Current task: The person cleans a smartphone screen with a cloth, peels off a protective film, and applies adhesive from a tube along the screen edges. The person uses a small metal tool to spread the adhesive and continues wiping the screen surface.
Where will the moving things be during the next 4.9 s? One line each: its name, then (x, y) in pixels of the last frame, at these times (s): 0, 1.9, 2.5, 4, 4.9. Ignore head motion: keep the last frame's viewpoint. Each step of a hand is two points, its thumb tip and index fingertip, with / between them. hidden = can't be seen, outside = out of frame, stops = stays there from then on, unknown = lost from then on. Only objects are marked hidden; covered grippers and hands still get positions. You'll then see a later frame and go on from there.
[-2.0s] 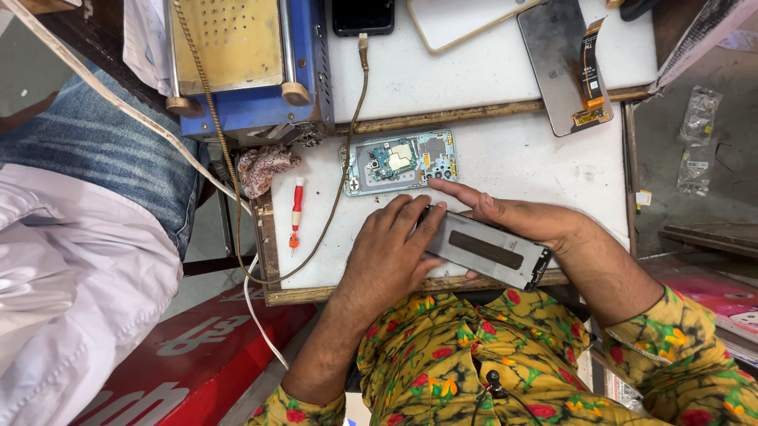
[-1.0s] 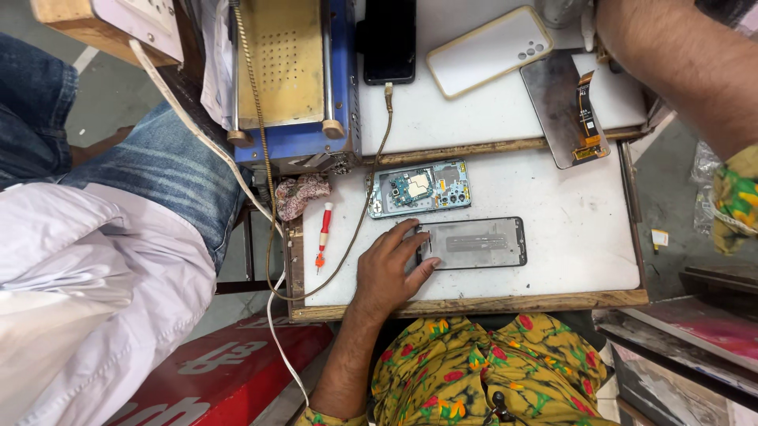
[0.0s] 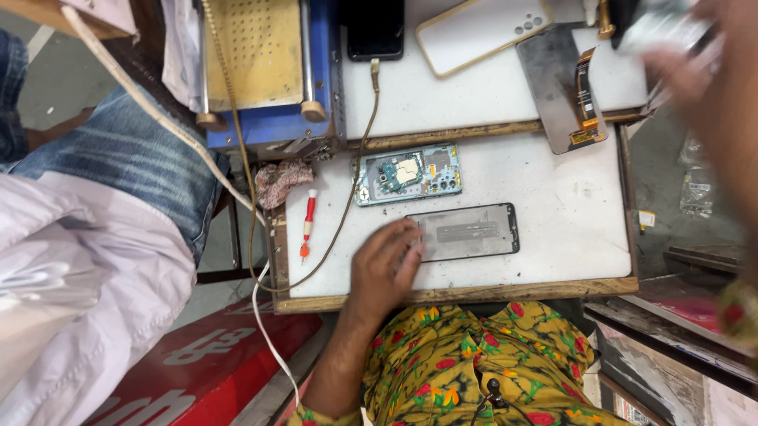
silver adhesive tube with green nozzle: (666, 32) (406, 245) (443, 252) (386, 266) (395, 268)
thin looped metal pin: hidden hidden hidden (541, 229) (559, 223)
left hand: (424, 248)/(422, 229) (414, 259)/(413, 241) (434, 259)/(428, 241) (391, 270)/(382, 252) (397, 271)/(392, 254)
right hand: (627, 71)/(674, 23) (582, 92)/(573, 47) (478, 261)/(477, 253) (544, 215)/(547, 212) (575, 221)/(574, 214)

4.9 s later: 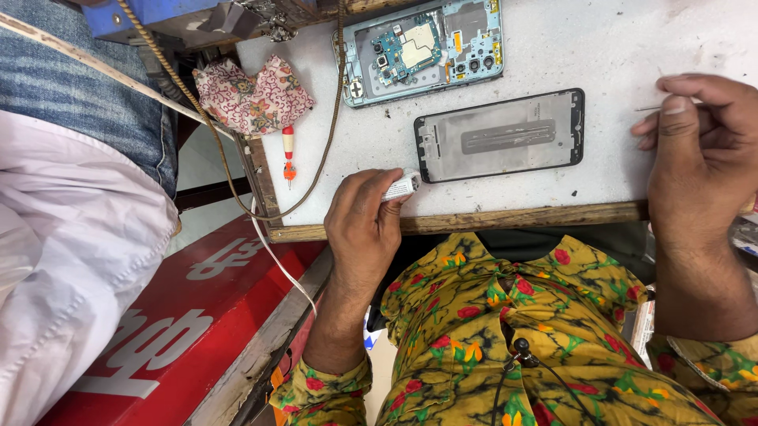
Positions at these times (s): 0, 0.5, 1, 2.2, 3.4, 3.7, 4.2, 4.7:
silver adhesive tube with green nozzle: (400, 187) (404, 188) (403, 184) (405, 169) (401, 152) (401, 149) (402, 138) (406, 134)
left hand: (404, 190)/(395, 170) (409, 190)/(399, 171) (405, 187)/(398, 168) (393, 173)/(399, 155) (383, 161)/(396, 135) (383, 157)/(395, 131) (384, 147)/(395, 121) (383, 146)/(398, 118)
right hand: (675, 108)/(676, 96) (691, 106)/(688, 105) (600, 129)/(606, 110) (589, 130)/(592, 112) (596, 126)/(599, 110) (618, 118)/(611, 109) (626, 118)/(617, 109) (589, 135)/(598, 116)

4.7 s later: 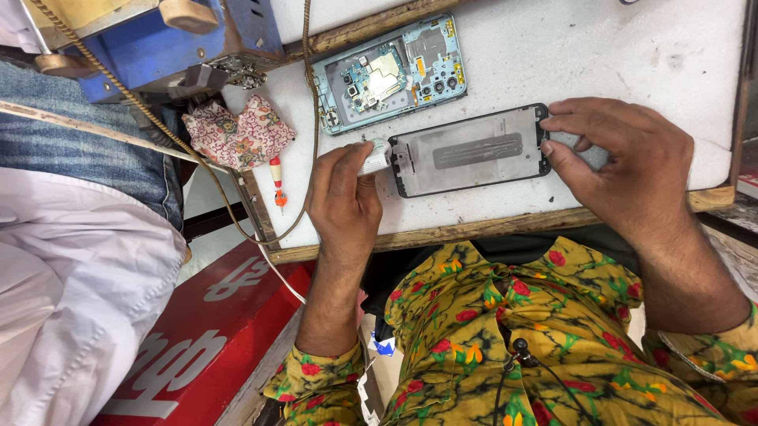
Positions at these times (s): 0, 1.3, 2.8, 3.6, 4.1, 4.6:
silver adhesive tube with green nozzle: (375, 156) (391, 147) (434, 133) (462, 126) (476, 124) (490, 121)
left hand: (357, 169)/(363, 143) (379, 153)/(383, 133) (416, 141)/(427, 118) (444, 133)/(456, 110) (455, 132)/(472, 108) (468, 130)/(487, 103)
right hand: (547, 142)/(552, 124) (551, 140)/(555, 127) (627, 118)/(651, 131) (662, 119)/(644, 105) (668, 114)/(644, 96) (652, 117)/(647, 94)

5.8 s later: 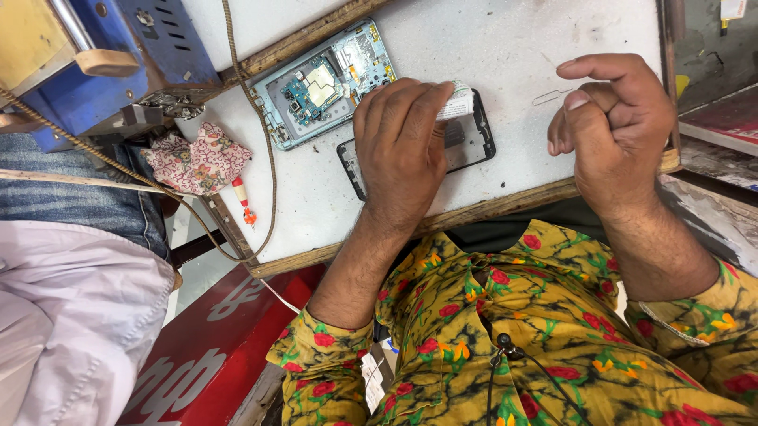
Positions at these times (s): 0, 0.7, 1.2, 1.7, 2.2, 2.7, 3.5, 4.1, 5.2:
silver adhesive tube with green nozzle: (456, 102) (469, 95) (473, 101) (477, 110) (479, 143) (479, 146) (481, 148) (476, 153) (447, 164)
left hand: (435, 114)/(446, 87) (454, 108)/(462, 81) (454, 114)/(465, 85) (455, 123)/(468, 92) (476, 153)/(473, 128) (474, 154)/(474, 128) (475, 156)/(475, 133) (468, 164)/(472, 139) (443, 174)/(442, 151)
right hand: (579, 95)/(570, 81) (580, 94)/(569, 83) (583, 92)/(571, 79) (584, 92)/(574, 72) (587, 90)/(575, 67) (585, 104)/(576, 52) (563, 116)/(543, 59) (537, 127)/(488, 75) (538, 126)/(490, 75)

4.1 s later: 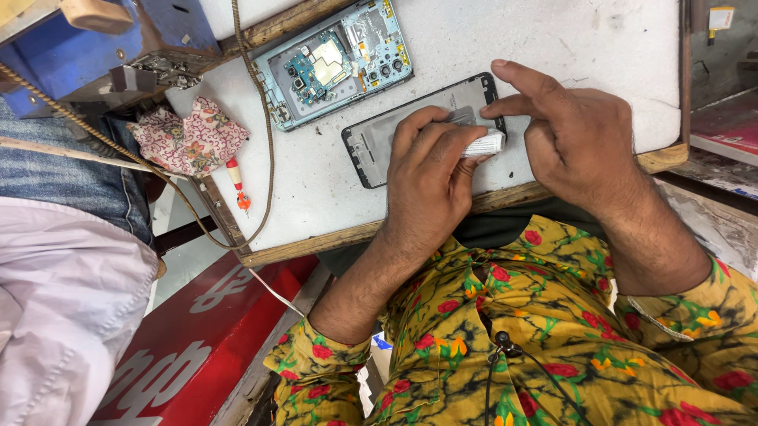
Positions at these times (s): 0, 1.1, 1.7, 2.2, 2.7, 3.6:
silver adhesive tube with green nozzle: (484, 143) (454, 153) (440, 158) (425, 163) (404, 171) (352, 193)
left hand: (475, 154)/(481, 128) (448, 164)/(450, 139) (434, 169)/(434, 142) (422, 171)/(420, 148) (400, 180)/(399, 158) (351, 201)/(344, 180)
right hand: (546, 119)/(503, 62) (548, 118)/(505, 62) (546, 118)/(507, 66) (543, 114)/(500, 57) (542, 117)/(496, 63) (535, 116)/(487, 63)

